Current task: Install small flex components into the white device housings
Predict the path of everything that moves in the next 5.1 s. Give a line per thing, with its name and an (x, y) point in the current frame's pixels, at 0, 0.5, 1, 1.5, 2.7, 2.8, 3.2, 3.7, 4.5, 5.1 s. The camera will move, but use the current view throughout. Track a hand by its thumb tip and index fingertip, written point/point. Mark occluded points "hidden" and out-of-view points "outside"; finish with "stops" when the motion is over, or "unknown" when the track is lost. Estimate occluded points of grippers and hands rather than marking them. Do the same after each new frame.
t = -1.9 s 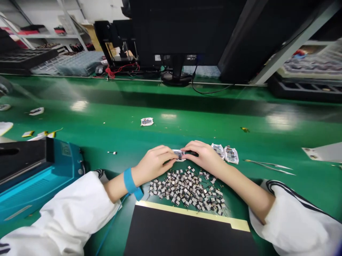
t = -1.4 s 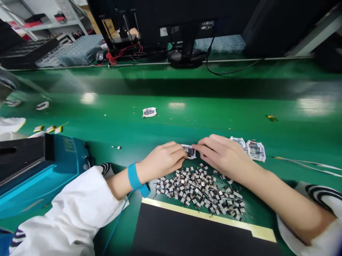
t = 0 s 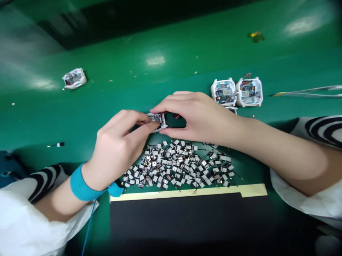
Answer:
white device housing: (157, 122) (158, 121) (157, 122) (153, 124) (151, 123) (147, 119) (150, 122) (148, 131) (142, 133) (138, 129)
black pry tool: hidden hidden (171, 110) (165, 113) (166, 107) (191, 82) hidden hidden hidden hidden
left hand: (152, 130)/(161, 126) (153, 129)/(162, 127) (154, 131)/(161, 128) (149, 130)/(158, 127) (148, 130)/(157, 123) (144, 128)/(153, 114) (149, 131)/(147, 88) (155, 139)/(149, 91) (159, 141)/(142, 97) (154, 139)/(138, 100)
right hand: (157, 129)/(152, 117) (161, 131)/(154, 117) (158, 121)/(153, 107) (165, 119)/(164, 115) (166, 109)/(173, 107) (178, 94)/(176, 91) (158, 128)/(165, 123) (159, 122)/(161, 121) (149, 115)/(145, 121) (150, 116)/(149, 118)

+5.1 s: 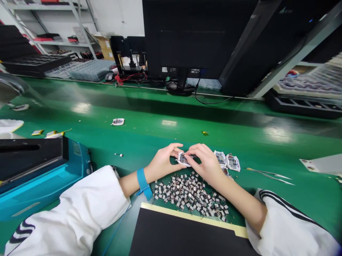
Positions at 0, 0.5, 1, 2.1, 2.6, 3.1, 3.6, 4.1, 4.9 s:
white device housing: (183, 159) (184, 163) (182, 163) (151, 130) stops
white device housing: (220, 158) (220, 158) (220, 158) (220, 158) (220, 158) (214, 156) (208, 154) (200, 151) (173, 158)
left hand: (187, 168)/(184, 147) (187, 172)/(185, 151) (186, 171)/(184, 154) (194, 178)/(201, 183) (183, 156)/(189, 148) (173, 147)/(176, 143) (176, 154)/(176, 145) (172, 150)/(172, 148) (173, 167)/(174, 167)

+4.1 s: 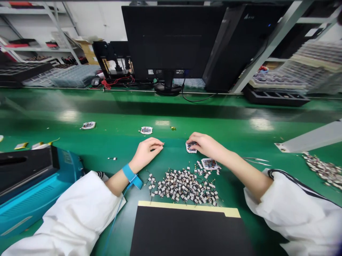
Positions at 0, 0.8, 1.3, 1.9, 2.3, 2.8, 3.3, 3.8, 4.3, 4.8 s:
white device housing: (191, 146) (166, 156) stops
left hand: (164, 148)/(164, 146) (166, 164)/(168, 164) (167, 161)/(169, 161) (166, 157)/(169, 156) (163, 154)/(167, 152) (164, 156)/(168, 156) stops
right hand: (191, 146)/(187, 145) (168, 155)/(169, 154) (172, 160)/(172, 155) (170, 162)/(168, 152) (166, 160)/(167, 151) stops

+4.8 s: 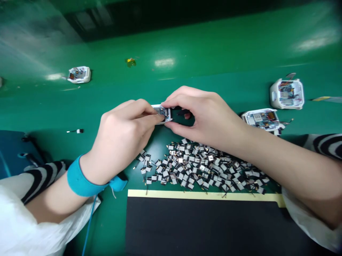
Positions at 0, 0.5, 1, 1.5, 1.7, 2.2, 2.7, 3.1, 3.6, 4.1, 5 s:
black pry tool: hidden (183, 111) (179, 100) (188, 98) (183, 98) (170, 108) (167, 112) (167, 111) (178, 101) (186, 93) (179, 100)
left hand: (158, 119)/(164, 118) (159, 120)/(164, 119) (158, 119)/(163, 120) (157, 121)/(161, 121) (156, 122)/(161, 120) (156, 121)/(161, 122) (155, 120)/(156, 126) (155, 120)/(160, 124) (156, 119)/(160, 122) (158, 119)/(164, 121) (159, 119)/(164, 119)
right hand: (168, 123)/(163, 111) (169, 122)/(163, 111) (175, 107)/(166, 102) (183, 103)/(179, 97) (181, 101)/(174, 103) (169, 111)/(163, 114) (166, 113)/(162, 121) (166, 112)/(170, 122) (174, 99)/(178, 104) (184, 86)/(187, 95) (173, 100)/(181, 104)

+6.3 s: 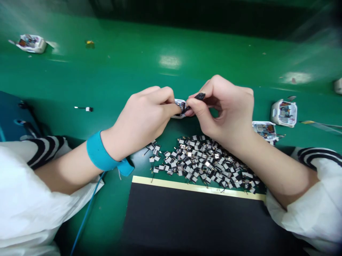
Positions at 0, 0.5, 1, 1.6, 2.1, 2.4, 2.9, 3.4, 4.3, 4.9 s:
white device housing: (179, 108) (183, 107) (188, 107) (187, 108) (186, 108) (184, 109) (180, 110) (187, 104) (198, 112) (200, 115)
black pry tool: (193, 102) (203, 96) (205, 96) (204, 97) (198, 103) (196, 105) (194, 104) (261, 56) hidden hidden
left hand: (176, 108)/(178, 115) (177, 110)/(181, 113) (177, 111)/(182, 112) (176, 111)/(183, 112) (178, 111)/(182, 113) (176, 110)/(181, 114) (176, 109)/(177, 115) (176, 112)/(189, 97) (188, 125)/(201, 70) (190, 127)/(197, 73)
right hand: (188, 100)/(196, 109) (202, 93)/(209, 101) (204, 91)/(206, 101) (204, 92)/(207, 102) (195, 102)/(199, 109) (192, 103)/(199, 113) (188, 101)/(196, 113) (237, 67)/(234, 79) (197, 109)/(192, 110) (197, 106)/(187, 110)

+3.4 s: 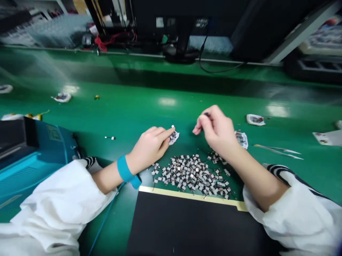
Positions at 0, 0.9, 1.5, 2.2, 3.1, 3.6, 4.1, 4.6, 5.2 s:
white device housing: (173, 137) (181, 140) (180, 142) (179, 142) (175, 142) (173, 140) (160, 109) (161, 106) (161, 106)
white device housing: (255, 119) (255, 119) (255, 119) (255, 119) (255, 119) (255, 119) (227, 115) (199, 125) (183, 133)
left hand: (169, 140)/(176, 131) (177, 148)/(180, 120) (178, 149)/(178, 121) (178, 149)/(175, 125) (177, 150)/(175, 127) (177, 149)/(174, 128) (164, 114)/(163, 99) (183, 155)/(187, 157) (167, 141)/(169, 142)
right hand: (196, 119)/(197, 124) (182, 138)/(180, 139) (181, 136)/(176, 139) (177, 135)/(177, 137) (173, 138)/(175, 137) (172, 137)/(168, 136) (227, 120)/(227, 110) (200, 130)/(199, 121) (185, 142)/(184, 131)

